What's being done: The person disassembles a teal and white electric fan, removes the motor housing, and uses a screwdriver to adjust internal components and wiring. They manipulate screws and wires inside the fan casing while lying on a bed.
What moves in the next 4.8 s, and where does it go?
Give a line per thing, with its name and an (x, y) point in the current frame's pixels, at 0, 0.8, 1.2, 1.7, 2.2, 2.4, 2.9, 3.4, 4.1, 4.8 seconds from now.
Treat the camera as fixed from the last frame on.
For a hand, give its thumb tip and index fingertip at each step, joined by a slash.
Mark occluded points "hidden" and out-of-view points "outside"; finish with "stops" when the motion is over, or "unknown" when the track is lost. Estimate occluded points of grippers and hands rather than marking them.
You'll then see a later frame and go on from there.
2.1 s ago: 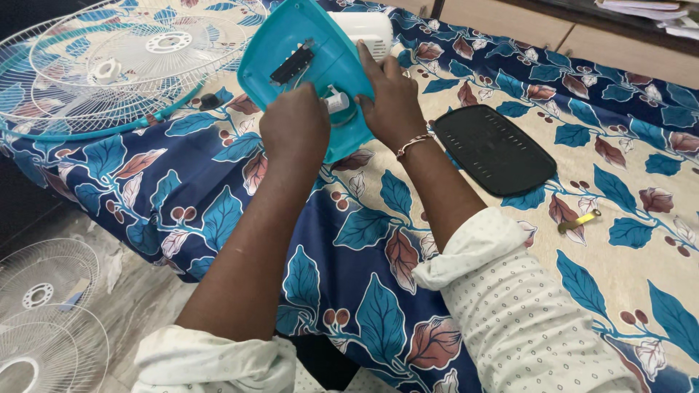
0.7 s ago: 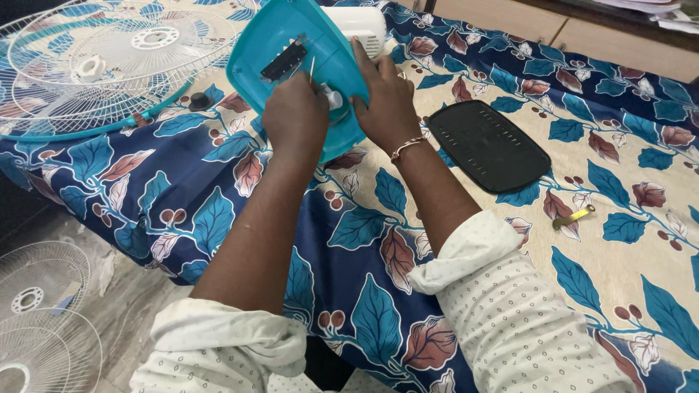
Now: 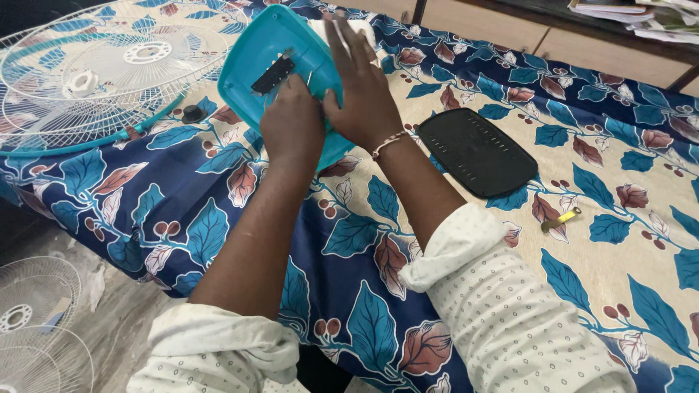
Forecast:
teal and white fan body: (286, 85) (288, 83) (290, 83) (288, 81) (289, 82) (288, 81) (288, 79) (287, 80) (289, 76) (301, 92)
small yellow screwdriver: (308, 83) (310, 82) (312, 78) (308, 81) (309, 81) (311, 80) (297, 91) (302, 110) (307, 122) (361, 134)
white capacitor: hidden hidden hidden hidden hidden hidden (323, 107) (325, 124) (324, 120) (318, 125)
left hand: (314, 96)/(301, 95) (317, 88)/(311, 108) (317, 89)/(304, 95) (316, 90)/(303, 92) (317, 92)/(301, 91) (316, 89)/(307, 96) (316, 86)/(308, 99) (317, 110)/(324, 121) (327, 127)/(329, 129) (382, 143)/(385, 139)
right hand: (330, 89)/(328, 18) (335, 91)/(303, 29) (335, 94)/(305, 30) (334, 97)/(306, 33) (334, 99)/(308, 33) (337, 101)/(309, 31) (339, 102)/(313, 31) (339, 102)/(316, 33) (343, 102)/(323, 31) (399, 142)/(388, 126)

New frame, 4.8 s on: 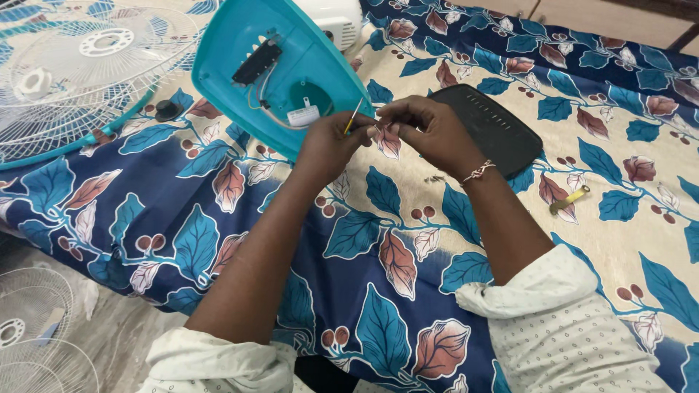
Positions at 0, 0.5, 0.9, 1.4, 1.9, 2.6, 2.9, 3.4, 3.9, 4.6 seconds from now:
small yellow screwdriver: (351, 121) (399, 127) (395, 137) (420, 166) (415, 159) (408, 158) (407, 156) (411, 159) (405, 156) (347, 133)
small metal screw: hidden hidden hidden hidden hidden hidden (440, 169) (436, 174) (423, 157) hidden
left hand: (374, 130)/(377, 125) (419, 133)/(415, 133) (414, 146)/(411, 149) (423, 179)/(422, 173) (420, 171)/(422, 168) (415, 172)/(418, 162) (414, 165)/(416, 163) (416, 172)/(419, 168) (418, 168)/(413, 164) (362, 139)/(355, 135)
right hand: (393, 128)/(380, 112) (422, 141)/(421, 128) (419, 151)/(419, 145) (450, 169)/(449, 161) (456, 172)/(447, 164) (449, 176)/(440, 167) (447, 173)/(440, 165) (444, 175)/(436, 172) (437, 164)/(427, 154) (355, 126)/(357, 127)

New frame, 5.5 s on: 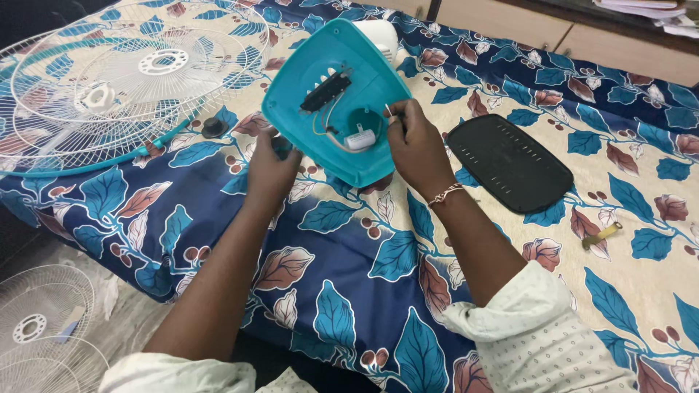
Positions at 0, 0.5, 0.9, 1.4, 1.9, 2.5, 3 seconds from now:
teal and white fan body: (336, 100) (352, 97) (356, 98) stops
small yellow screwdriver: (338, 165) (314, 168) (317, 168) (318, 168) (320, 169) hidden hidden
white capacitor: (360, 140) (360, 140) (360, 140) (374, 130) (375, 132) hidden hidden
small metal screw: (388, 109) (405, 103) hidden hidden hidden hidden hidden
left hand: (300, 150)/(283, 133) (319, 145)/(323, 146) (321, 147)/(325, 147) stops
right hand: (393, 122)/(392, 117) (406, 112)/(406, 103) (396, 117)/(394, 110) (379, 135)/(389, 123) (356, 137)/(362, 135) (342, 87)/(366, 108) (330, 87)/(356, 117)

